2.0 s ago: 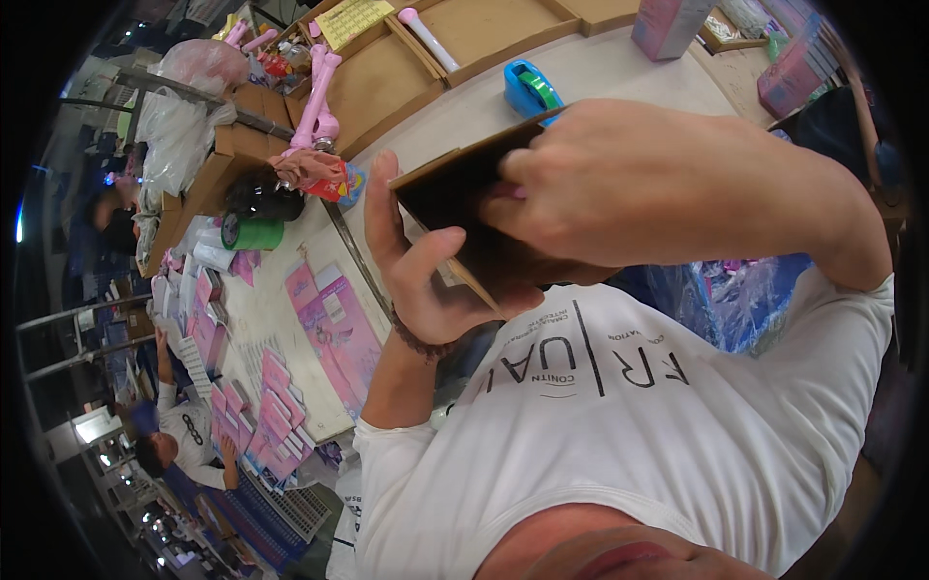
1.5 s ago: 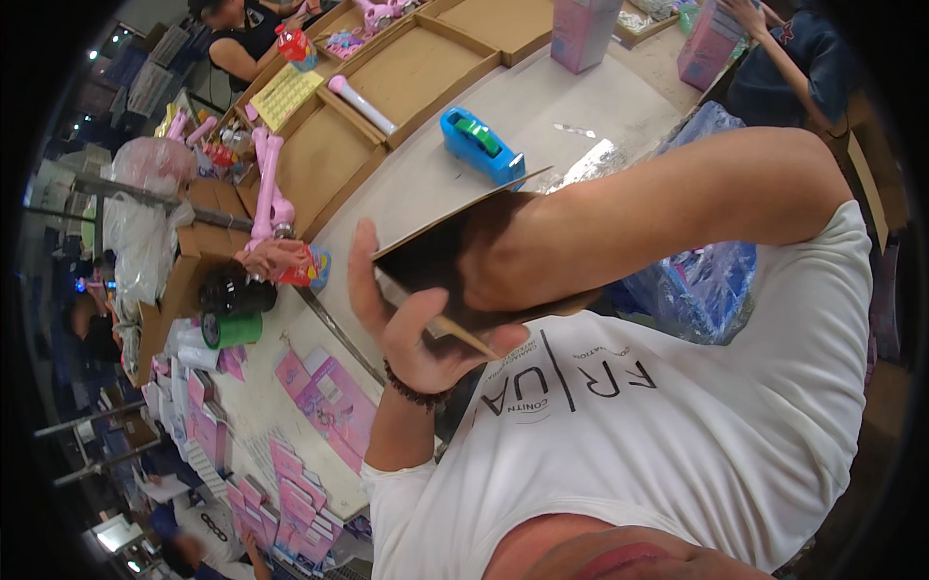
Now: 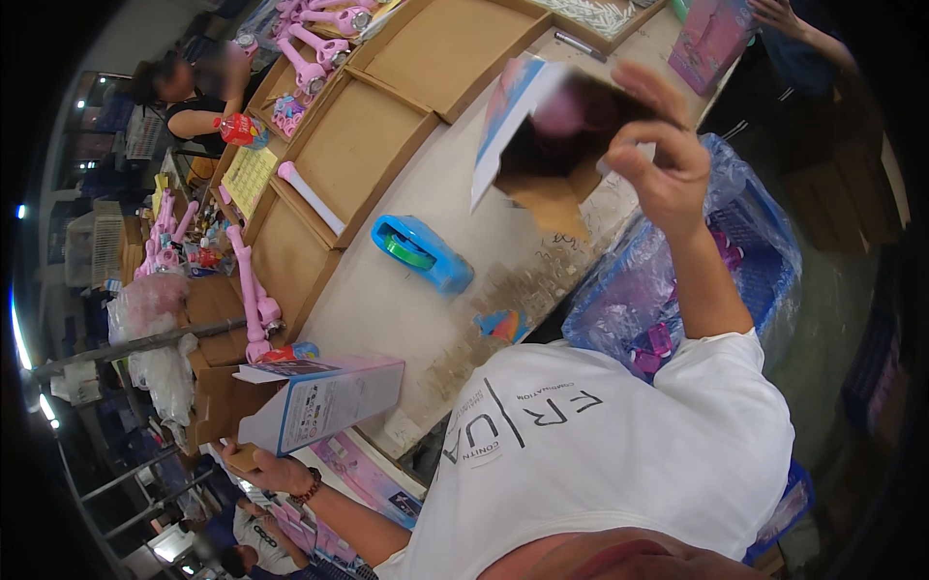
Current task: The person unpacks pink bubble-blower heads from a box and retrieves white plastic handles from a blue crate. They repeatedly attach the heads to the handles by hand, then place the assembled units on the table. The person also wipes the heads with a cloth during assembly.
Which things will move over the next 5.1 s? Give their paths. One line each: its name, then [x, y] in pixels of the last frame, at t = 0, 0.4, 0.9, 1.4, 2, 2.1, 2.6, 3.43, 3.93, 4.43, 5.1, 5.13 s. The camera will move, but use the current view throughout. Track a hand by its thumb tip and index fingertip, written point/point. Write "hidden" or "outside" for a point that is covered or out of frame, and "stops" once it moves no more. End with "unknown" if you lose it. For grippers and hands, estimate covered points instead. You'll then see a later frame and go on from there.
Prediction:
pink bubble wand body: hidden hidden hidden hidden hidden hidden [371, 349] [379, 429] hidden hidden [390, 425] [391, 417]
pink and blue product box: [319, 402] [321, 407] [323, 408] [322, 407] [323, 413] [323, 407] [322, 372] [370, 447] [361, 493] [395, 470] [362, 442] [365, 434]
pink and blue product box: [559, 133] [597, 97] [596, 127] [552, 55] [528, 109] stops
small magenta bottle: hidden hidden hidden hidden hidden hidden hidden [693, 282] [403, 500] hidden hidden hidden
left hand: [252, 452]/[227, 443] [256, 461]/[231, 453] [259, 466]/[232, 461] [258, 463]/[235, 451] [270, 471]/[241, 463] [259, 470]/[234, 465] [329, 394]/[276, 393] [416, 493]/[339, 474] [437, 532]/[379, 521] [475, 528]/[458, 511] [382, 484]/[308, 467] [382, 480]/[307, 462]
right hand: [600, 159]/[611, 140] [652, 123]/[649, 117] [656, 164]/[654, 156] [640, 33]/[632, 41] outside outside [686, 255]/[689, 259] [694, 267]/[692, 259] [435, 524]/[412, 496] [441, 485]/[437, 463] [699, 272]/[696, 260] [690, 280]/[690, 269]

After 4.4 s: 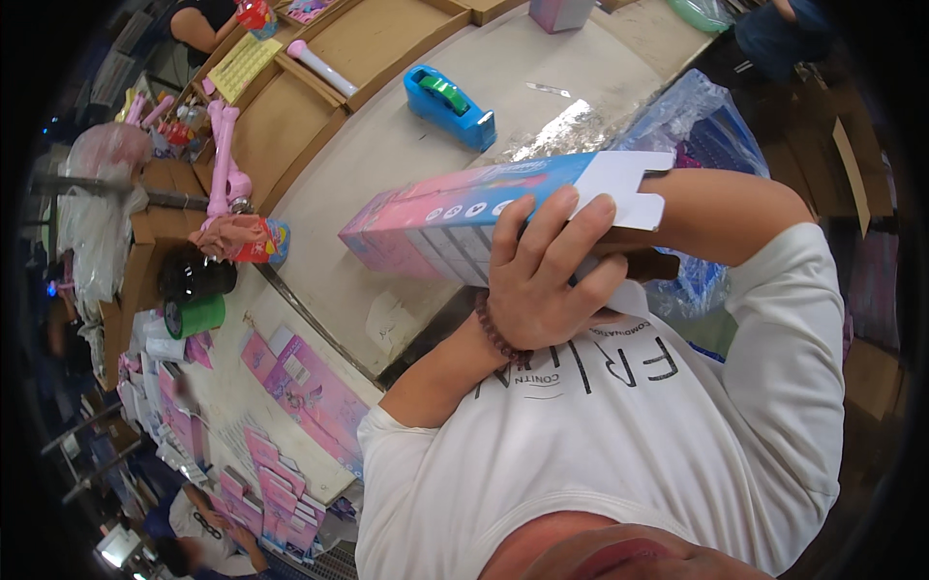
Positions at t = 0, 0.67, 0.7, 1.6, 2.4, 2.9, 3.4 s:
pink bubble wand body: hidden [512, 126] [511, 120] [572, 129] [481, 218] [398, 308] [365, 282]
pink and blue product box: [493, 217] [482, 125] [485, 119] [565, 140] [451, 262] [398, 326] [336, 322]
small magenta bottle: hidden hidden hidden [685, 181] [614, 218] [367, 348] [325, 324]
left hand: [628, 293]/[609, 255] [516, 181]/[386, 137] [517, 173]/[387, 129] [602, 214]/[544, 152] [576, 314]/[529, 272] [476, 385]/[368, 389] [391, 413]/[297, 383]
right hand: [546, 264]/[527, 245] [705, 140]/[698, 137] [693, 157]/[689, 155] [693, 173]/[683, 172] [553, 258]/[525, 245] [496, 304]/[439, 270] [370, 58]/[365, 58]

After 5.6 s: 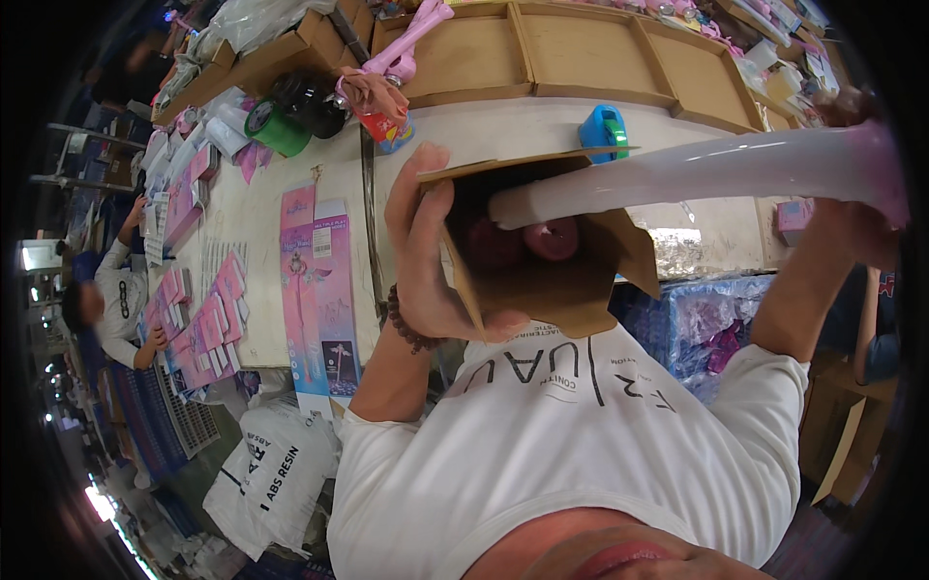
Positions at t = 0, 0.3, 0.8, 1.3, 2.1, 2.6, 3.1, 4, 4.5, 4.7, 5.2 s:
pink bubble wand body: [552, 236] [568, 228] [569, 228] hidden hidden [545, 155] [593, 146] [618, 205] [626, 207] [625, 201] [662, 221]
pink and blue product box: [534, 239] [555, 234] [556, 226] [521, 204] [510, 164] [513, 124] [570, 119] [620, 233] [630, 236] [630, 228] [664, 252]
small magenta bottle: [493, 244] [509, 239] [511, 232] hidden hidden [490, 174] [556, 180] [584, 243] [591, 245] [589, 240] [629, 260]
white tube with pink cap: hidden [674, 177] [589, 193] [528, 167] [535, 133] [519, 114] [551, 112] [582, 194] [594, 201] [591, 191] [627, 214]
left hand: [531, 317]/[438, 177] [542, 310]/[451, 171] [549, 301]/[478, 158] [553, 296]/[477, 144] [539, 253]/[471, 116] [527, 207]/[445, 123] [615, 199]/[553, 141] [579, 358]/[576, 310] [573, 346]/[569, 301] [570, 326]/[535, 249] [559, 279]/[556, 243]

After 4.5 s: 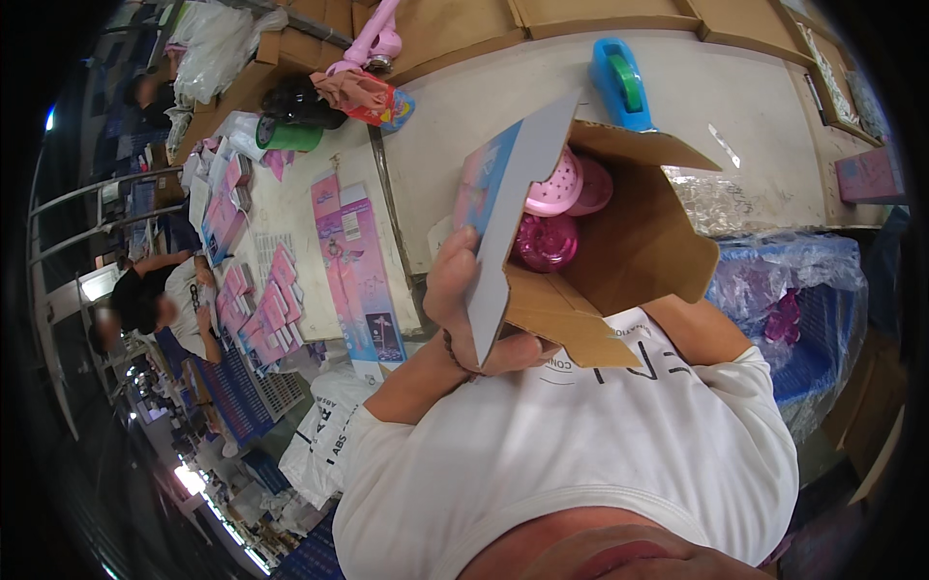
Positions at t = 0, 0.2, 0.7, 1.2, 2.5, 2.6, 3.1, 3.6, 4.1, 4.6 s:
pink bubble wand body: [591, 186] [588, 179] [643, 198] [711, 219] hidden hidden hidden hidden hidden hidden
pink and blue product box: [581, 232] [579, 222] [632, 248] [708, 275] [808, 40] [800, 41] stops
small magenta bottle: [546, 239] [540, 234] [594, 254] [671, 276] hidden hidden hidden hidden hidden hidden
white tube with pink cap: [552, 181] [547, 169] [598, 191] [662, 205] hidden hidden hidden hidden hidden hidden
left hand: [542, 344]/[508, 312] [517, 334]/[446, 271] [514, 278]/[487, 250] [589, 303]/[586, 283] [525, 300]/[501, 276] [525, 303]/[502, 281] [435, 293]/[418, 281] [407, 304]/[372, 287] [408, 294]/[383, 283] [486, 381]/[486, 379]
right hand: [561, 296]/[609, 154] [549, 287]/[595, 149] [607, 304]/[659, 167] [691, 326]/[753, 204] unknown

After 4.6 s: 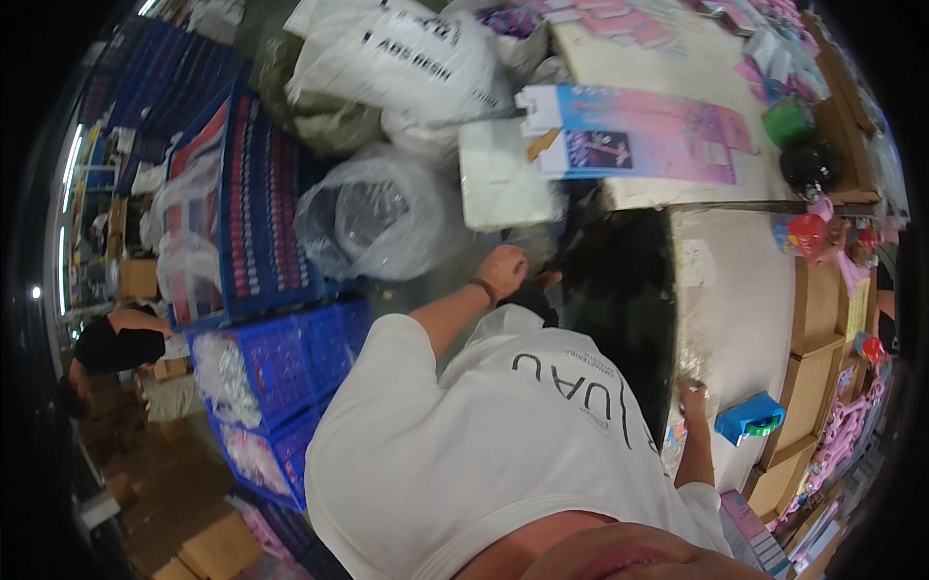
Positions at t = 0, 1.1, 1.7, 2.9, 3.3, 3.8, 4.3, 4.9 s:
left hand: [523, 266]/[522, 262] [332, 297]/[336, 296] [214, 225]/[215, 223] [264, 227]/[256, 236] [270, 239]/[266, 245] [280, 256]/[279, 267] [261, 235]/[267, 250] [263, 230]/[278, 236]
right hand: [679, 381]/[695, 384] [513, 270]/[520, 263] [221, 158]/[221, 152] [228, 164]/[233, 160] [226, 168]/[227, 165] [280, 196]/[291, 191] [276, 203]/[291, 194] [266, 212]/[284, 222]

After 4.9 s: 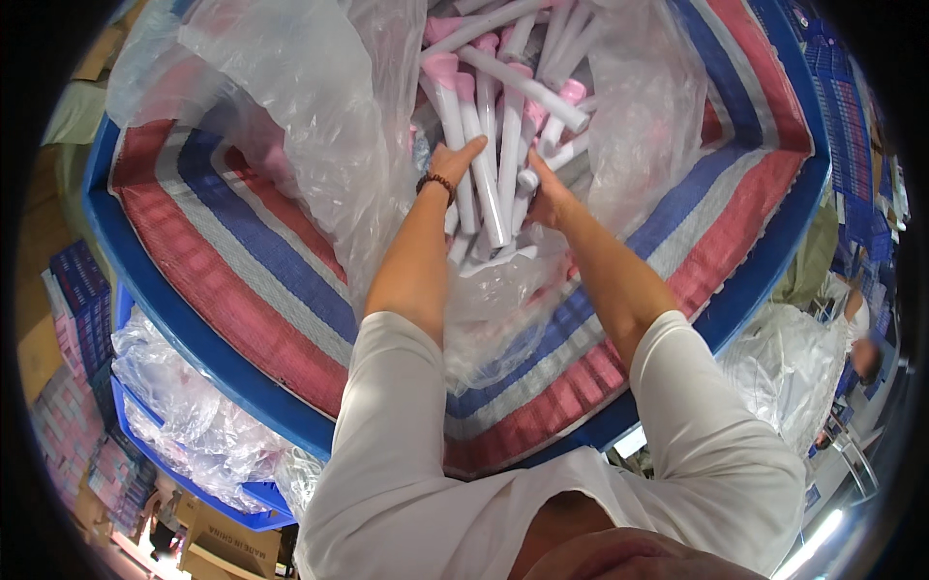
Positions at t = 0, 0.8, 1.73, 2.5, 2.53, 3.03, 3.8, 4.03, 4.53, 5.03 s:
bunch of white tubes with pink caps: [493, 152] [515, 159] [487, 152] [487, 149] [487, 149] [482, 162] [870, 350] hidden hidden [793, 533]
left hand: [484, 139]/[466, 147] [496, 128]/[495, 141] [493, 144]/[486, 145] [486, 141]/[445, 147] [484, 139]/[447, 148] [479, 133]/[480, 145] [674, 58]/[648, 64] unknown
right hand: [536, 148]/[509, 167] [537, 143]/[511, 149] [527, 140]/[502, 150] [512, 148]/[496, 159] [511, 149]/[496, 159] [507, 146]/[493, 151] [701, 116]/[654, 86] [885, 191]/[810, 97] unknown

